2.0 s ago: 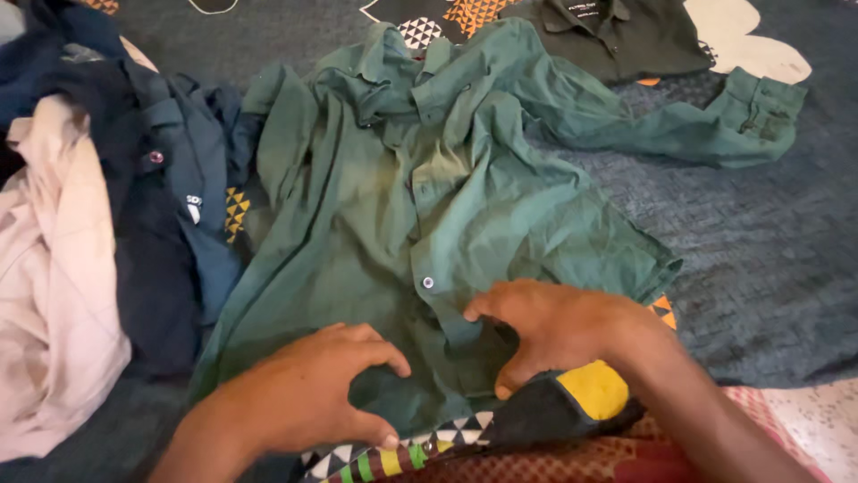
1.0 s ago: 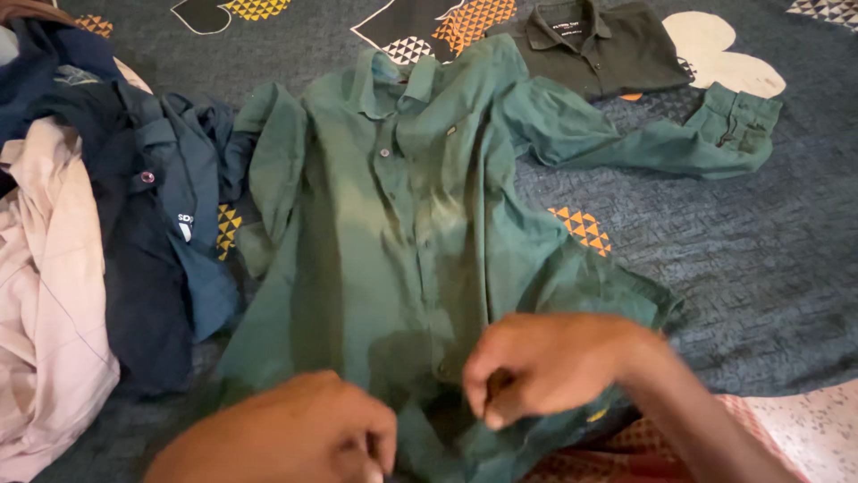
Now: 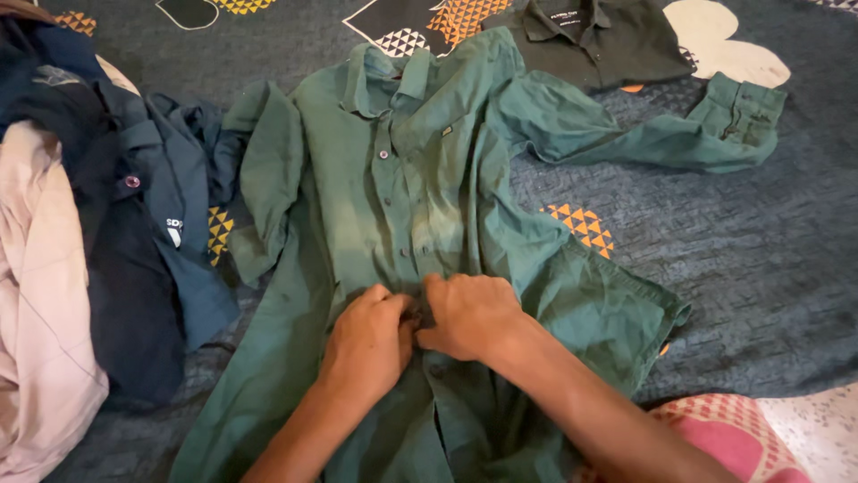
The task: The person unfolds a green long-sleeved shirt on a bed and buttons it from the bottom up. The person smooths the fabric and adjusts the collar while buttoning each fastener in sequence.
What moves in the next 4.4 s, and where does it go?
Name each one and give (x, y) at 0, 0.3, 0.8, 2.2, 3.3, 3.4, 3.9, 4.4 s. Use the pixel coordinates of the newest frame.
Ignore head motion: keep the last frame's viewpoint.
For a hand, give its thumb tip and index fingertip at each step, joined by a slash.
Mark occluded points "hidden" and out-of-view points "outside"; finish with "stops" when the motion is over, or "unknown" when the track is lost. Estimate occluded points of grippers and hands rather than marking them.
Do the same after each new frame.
left hand: (408, 323)/(410, 310) (410, 314)/(409, 306) (376, 272)/(382, 271) (394, 288)/(404, 286) (391, 284)/(397, 279) (392, 285)/(398, 280) (388, 278)/(396, 276) (389, 277)/(352, 253)
right hand: (427, 335)/(447, 300) (431, 319)/(441, 297) (455, 259)/(453, 267) (418, 282)/(422, 273) (415, 279)/(406, 285) (412, 281)/(406, 280) (408, 292)/(409, 279) (408, 281)/(415, 271)

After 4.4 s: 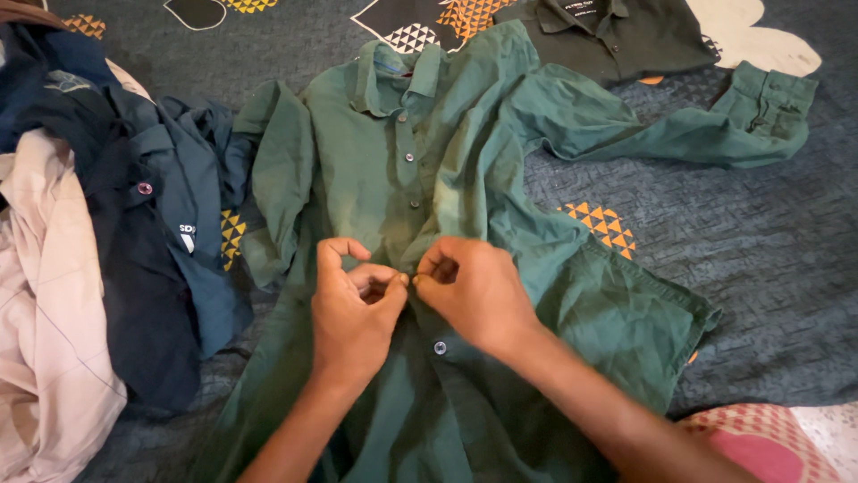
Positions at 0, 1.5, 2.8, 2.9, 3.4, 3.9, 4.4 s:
green long-sleeved shirt: (421, 250) (419, 248) (423, 261) (421, 257) (441, 260) (451, 283) (444, 305)
left hand: (402, 275)/(365, 252) (390, 263)/(348, 253) (334, 285)/(324, 256) (315, 280)/(285, 245) (240, 333)/(232, 296) (295, 319)/(279, 286) (400, 425)/(407, 403)
right hand: (422, 279)/(429, 269) (410, 289)/(412, 273) (473, 236)/(479, 224) (524, 215)/(543, 173) (637, 249)/(659, 212) (557, 254)/(560, 210) (505, 368)/(487, 354)

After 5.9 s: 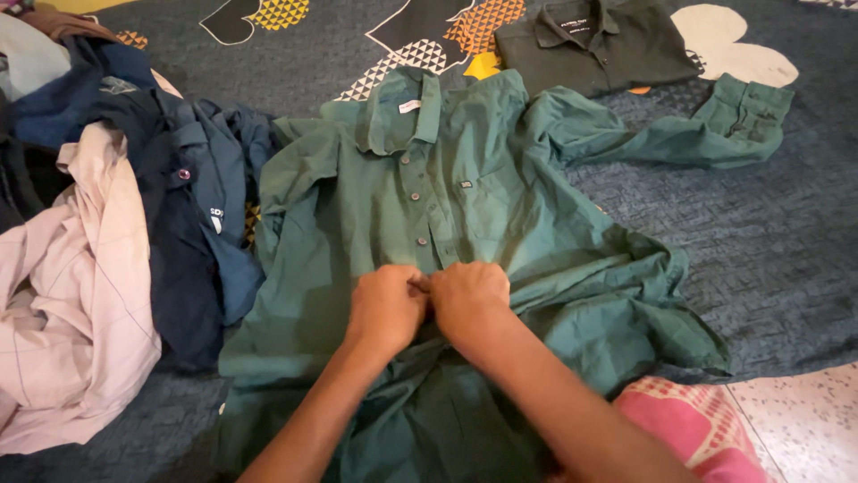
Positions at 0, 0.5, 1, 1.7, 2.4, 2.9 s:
left hand: (423, 293)/(427, 285) (411, 283)/(418, 277) (420, 265)/(425, 258) (425, 268)/(419, 246) (411, 262)/(395, 224) (413, 258)/(385, 220)
right hand: (448, 299)/(451, 299) (458, 265)/(462, 274) (459, 241)/(458, 253) (440, 255)/(436, 263) (438, 269)/(433, 259) (430, 273)/(431, 260)

